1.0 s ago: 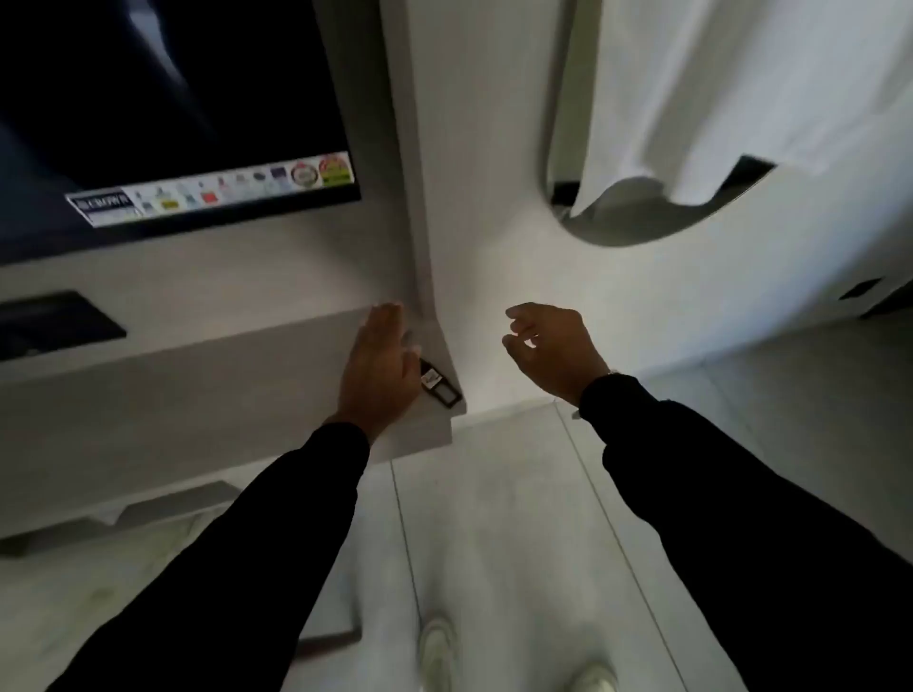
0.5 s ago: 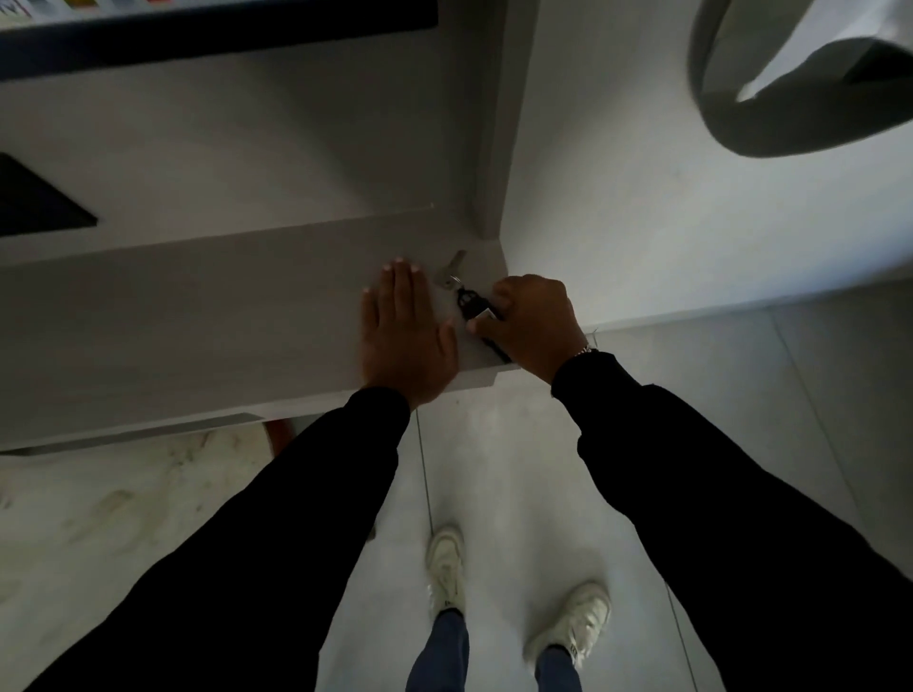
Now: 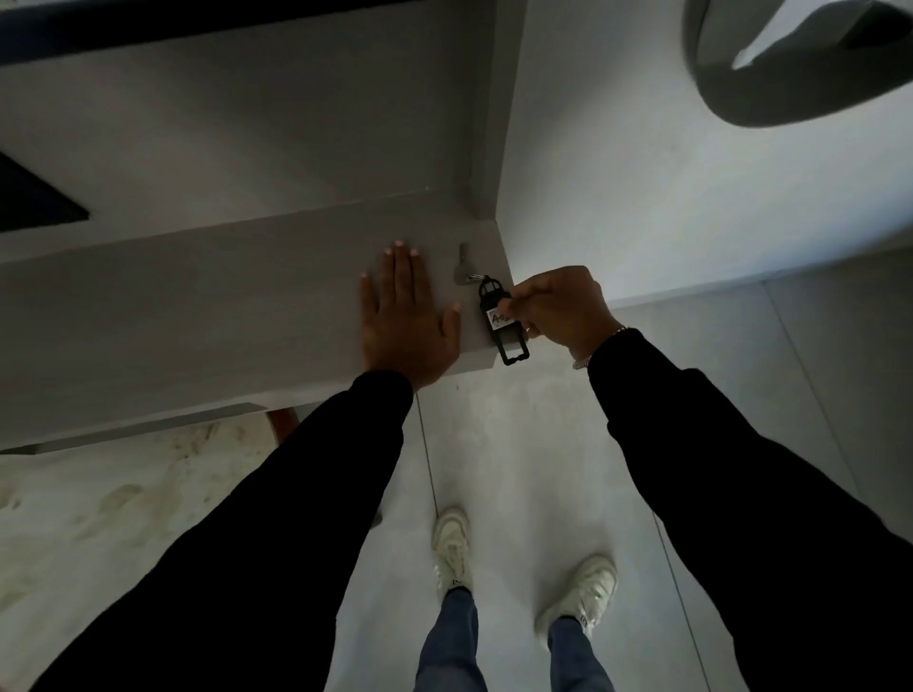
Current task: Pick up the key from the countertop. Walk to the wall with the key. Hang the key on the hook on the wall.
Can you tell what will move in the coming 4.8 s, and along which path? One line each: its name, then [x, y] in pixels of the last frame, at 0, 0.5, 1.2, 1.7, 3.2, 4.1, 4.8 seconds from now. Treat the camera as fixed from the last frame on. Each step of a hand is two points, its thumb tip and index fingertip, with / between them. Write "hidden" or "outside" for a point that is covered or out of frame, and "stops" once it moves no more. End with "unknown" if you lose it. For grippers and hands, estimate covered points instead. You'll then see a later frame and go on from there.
key with black numbered fob: [499, 314] [656, 396] outside outside outside outside hidden
left hand: [453, 305]/[411, 258] [551, 385]/[531, 322] outside outside outside outside unknown
right hand: [503, 306]/[511, 313] [659, 375]/[661, 378] outside outside outside outside outside

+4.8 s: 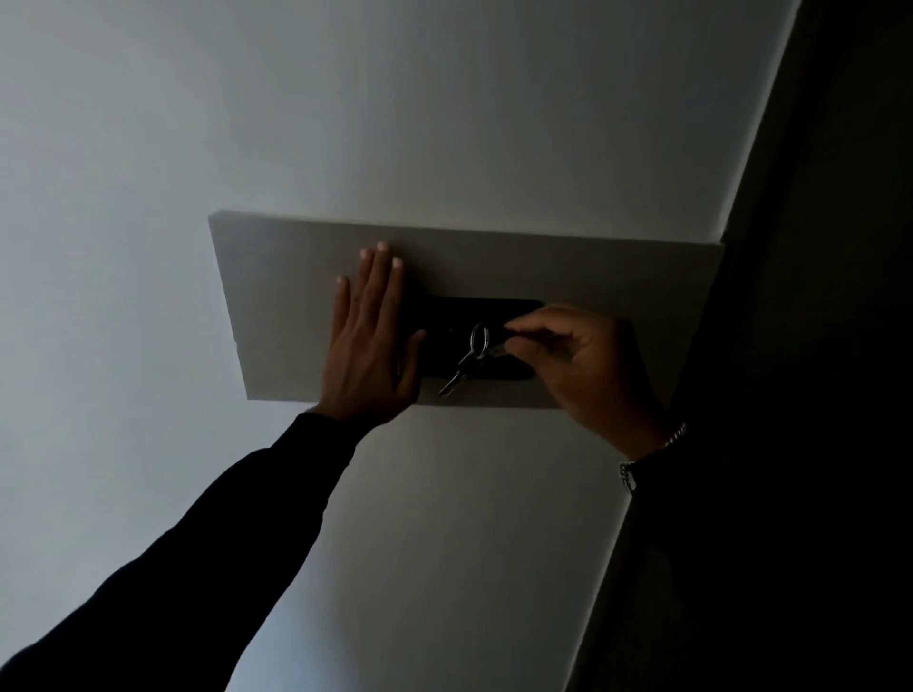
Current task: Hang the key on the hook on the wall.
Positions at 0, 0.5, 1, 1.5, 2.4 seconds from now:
key with black numbered fob: [488, 351] [489, 287] [494, 292] [484, 291] [487, 283]
left hand: [418, 323]/[392, 262] [408, 309]/[397, 247] [408, 307]/[397, 246] [407, 306]/[397, 245] [405, 292]/[384, 224]
right hand: [510, 340]/[506, 329] [505, 283]/[505, 273] [506, 298]/[511, 276] [490, 260]/[487, 253] [504, 268]/[498, 247]

